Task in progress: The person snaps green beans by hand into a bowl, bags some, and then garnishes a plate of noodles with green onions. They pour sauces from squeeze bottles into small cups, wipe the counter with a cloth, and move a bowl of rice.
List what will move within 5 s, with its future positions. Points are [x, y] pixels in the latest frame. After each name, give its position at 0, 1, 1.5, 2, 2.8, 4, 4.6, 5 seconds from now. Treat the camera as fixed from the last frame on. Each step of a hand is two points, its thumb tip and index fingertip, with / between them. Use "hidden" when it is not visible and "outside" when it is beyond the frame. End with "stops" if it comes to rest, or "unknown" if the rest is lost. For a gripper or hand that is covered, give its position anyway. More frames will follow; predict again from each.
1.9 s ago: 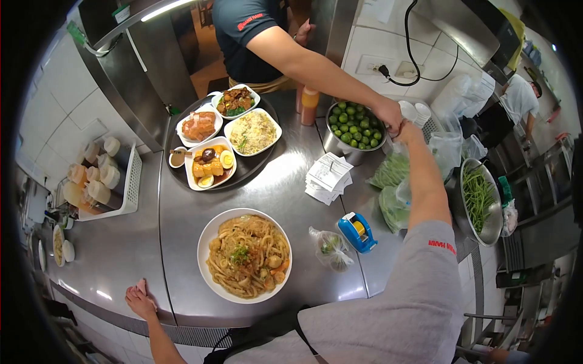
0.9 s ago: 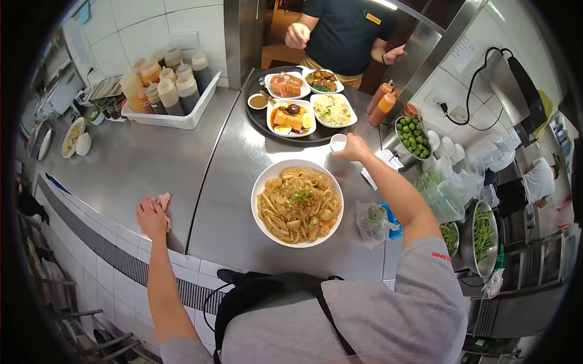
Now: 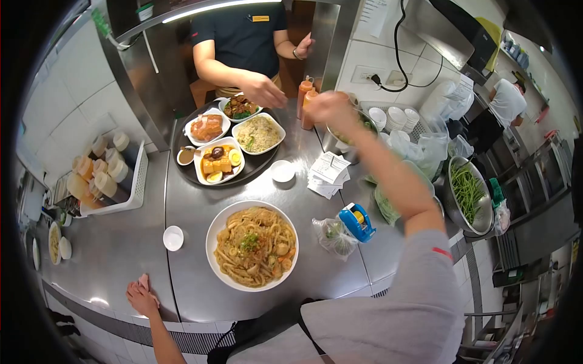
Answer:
small white sauce cup: [173, 238] [173, 238] [173, 238] [173, 238] [173, 238] hidden [125, 239] [116, 241]
small white sauce cup: hidden [389, 115] [164, 233] [165, 235] [165, 235] [115, 248] [93, 251] [93, 251]
pink cloth: [144, 284] [144, 284] [148, 290] [123, 308] [74, 289] stops
left hand: [137, 284]/[132, 281] [143, 289]/[138, 288] [142, 292]/[136, 291] [110, 306]/[107, 300] [114, 360]/[110, 357] [91, 275]/[84, 266] [67, 171]/[65, 156] [77, 167]/[76, 164]
right hand: [308, 115]/[312, 117] [389, 119]/[392, 116] [172, 240]/[173, 239] [150, 345]/[133, 343] [98, 344]/[105, 347] [120, 257]/[117, 251] [115, 253]/[111, 244] [103, 252]/[98, 240]

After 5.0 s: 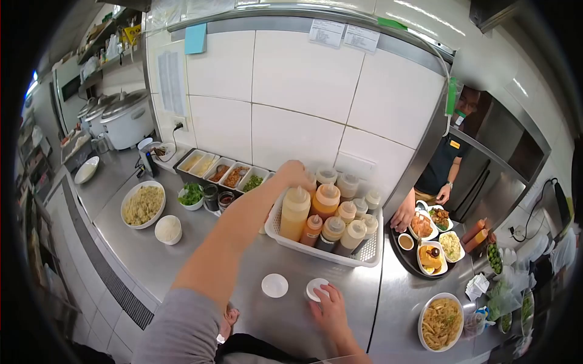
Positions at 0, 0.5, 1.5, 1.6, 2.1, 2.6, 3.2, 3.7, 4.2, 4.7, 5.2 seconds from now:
large squeeze bottle of brown sauce: [307, 181] [331, 186] [369, 281] [370, 281] [372, 287] [364, 254] [298, 167] [306, 182] stops
left hand: [311, 186]/[299, 176] [352, 162]/[330, 133] [279, 298]/[265, 271] [281, 296]/[267, 272] [289, 295]/[274, 270] [287, 294]/[271, 268] [289, 294]/[274, 270] [289, 294]/[274, 269] [288, 291]/[269, 265] [318, 323]/[303, 316] [314, 327]/[301, 323]
right hand: [311, 299]/[315, 285] [315, 184]/[358, 154] [358, 283]/[353, 275] [358, 282]/[354, 277] [365, 291]/[363, 281] [357, 257]/[370, 216] [288, 164]/[317, 140] [335, 180]/[343, 171] [507, 289]/[508, 290] [504, 253]/[504, 257] [495, 247]/[495, 249]

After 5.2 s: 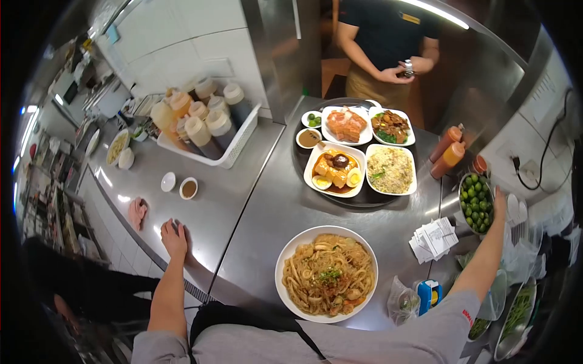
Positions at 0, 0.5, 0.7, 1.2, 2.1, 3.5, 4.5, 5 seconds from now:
small white sauce cup: hidden [481, 190] [308, 190] [157, 216] [125, 201] [166, 210] stops
large squeeze bottle of yellow sauce: [165, 118] [165, 118] [165, 118] [165, 118] [113, 130] [170, 219] [168, 221] [110, 147]
left hand: [180, 224]/[170, 217] [179, 225]/[169, 217] [178, 225]/[169, 217] [143, 197]/[145, 192] [108, 135]/[113, 108] [159, 217]/[157, 198] [162, 220]/[159, 193] [114, 153]/[115, 130]
right hand: [493, 186]/[497, 191] [488, 184]/[488, 180] [369, 187]/[367, 176] [168, 226]/[165, 220] [134, 190]/[134, 172] [169, 219]/[161, 199] [165, 229]/[166, 202] [120, 169]/[124, 139]

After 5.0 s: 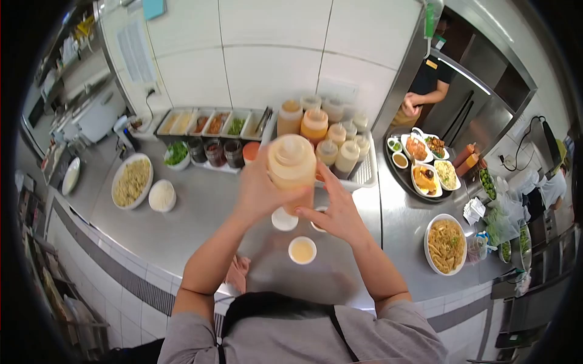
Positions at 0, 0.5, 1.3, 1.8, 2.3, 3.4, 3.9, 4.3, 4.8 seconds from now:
large squeeze bottle of yellow sauce: [291, 173] [286, 140] [280, 144] stops
large squeeze bottle of dark sauce: [311, 104] [311, 104] [336, 50] [368, 228] [323, 231] [338, 219] [324, 229] [336, 76] [304, 91]
left hand: [306, 183]/[285, 144] [297, 139]/[280, 118] [341, 88]/[309, 50] [339, 247]/[345, 205] [286, 234]/[278, 209] [287, 234]/[273, 209] [286, 232]/[273, 206] [283, 232]/[270, 205] [233, 248]/[230, 251]
right hand: [301, 207]/[320, 160] [320, 93]/[328, 81] [340, 37]/[355, 27] [362, 229]/[384, 196] [328, 246]/[330, 209] [335, 222]/[318, 202] [321, 238]/[320, 199] [322, 65]/[352, 39] [299, 88]/[312, 71]

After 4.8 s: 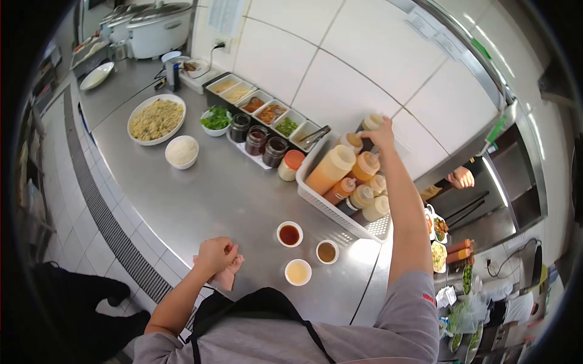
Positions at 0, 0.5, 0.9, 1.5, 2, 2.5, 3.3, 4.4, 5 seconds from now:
large squeeze bottle of dark sauce: [370, 132] [370, 145] stops
small metal spoon: hidden hidden hidden [301, 136] [302, 116] [302, 215] [303, 238] [312, 268] [307, 228]
left hand: [236, 242]/[230, 243] [232, 243]/[226, 246] [227, 245]/[218, 248] [226, 243]/[220, 245] [228, 244]/[222, 247] stops
right hand: [366, 127]/[383, 118] [369, 121]/[373, 119] [288, 126]/[293, 126] [301, 132]/[303, 134] [308, 120]/[306, 116] [315, 222]/[311, 217] [314, 245]/[312, 237] [321, 278]/[320, 271] [314, 239]/[312, 229]

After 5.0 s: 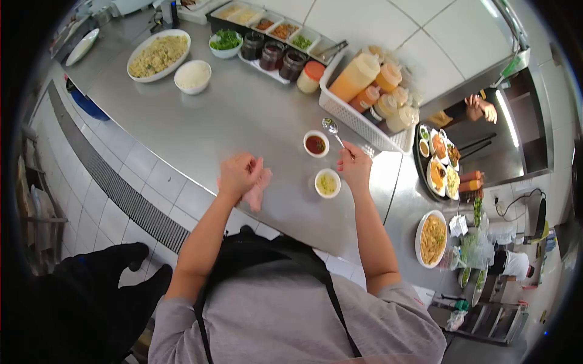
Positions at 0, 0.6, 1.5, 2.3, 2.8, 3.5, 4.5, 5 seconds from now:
small white sauce cup: hidden hidden [357, 164] [386, 175] [404, 166] [406, 155] stops
small white sauce cup: [316, 144] [316, 144] [316, 146] [364, 165] [387, 167] [392, 163] stops
small white sauce cup: [327, 183] [327, 183] [327, 183] [327, 183] [327, 183] [327, 183] [390, 193] [404, 174]
pink cloth: [256, 188] [256, 188] [256, 188] [256, 188] [256, 188] [256, 188] [258, 181] [372, 206]
left hand: [261, 158]/[252, 164] [260, 157]/[253, 163] [307, 158]/[312, 126] [357, 174]/[362, 150] [382, 176]/[382, 158] [390, 177]/[389, 163] [269, 190]/[258, 163] [370, 223]/[379, 210]
right hand: [345, 146]/[342, 136] [307, 32]/[309, 34] [345, 174]/[369, 146] [376, 182]/[396, 161] [396, 172]/[412, 154] [407, 167]/[418, 152] [386, 198]/[405, 184] [400, 177]/[418, 167]

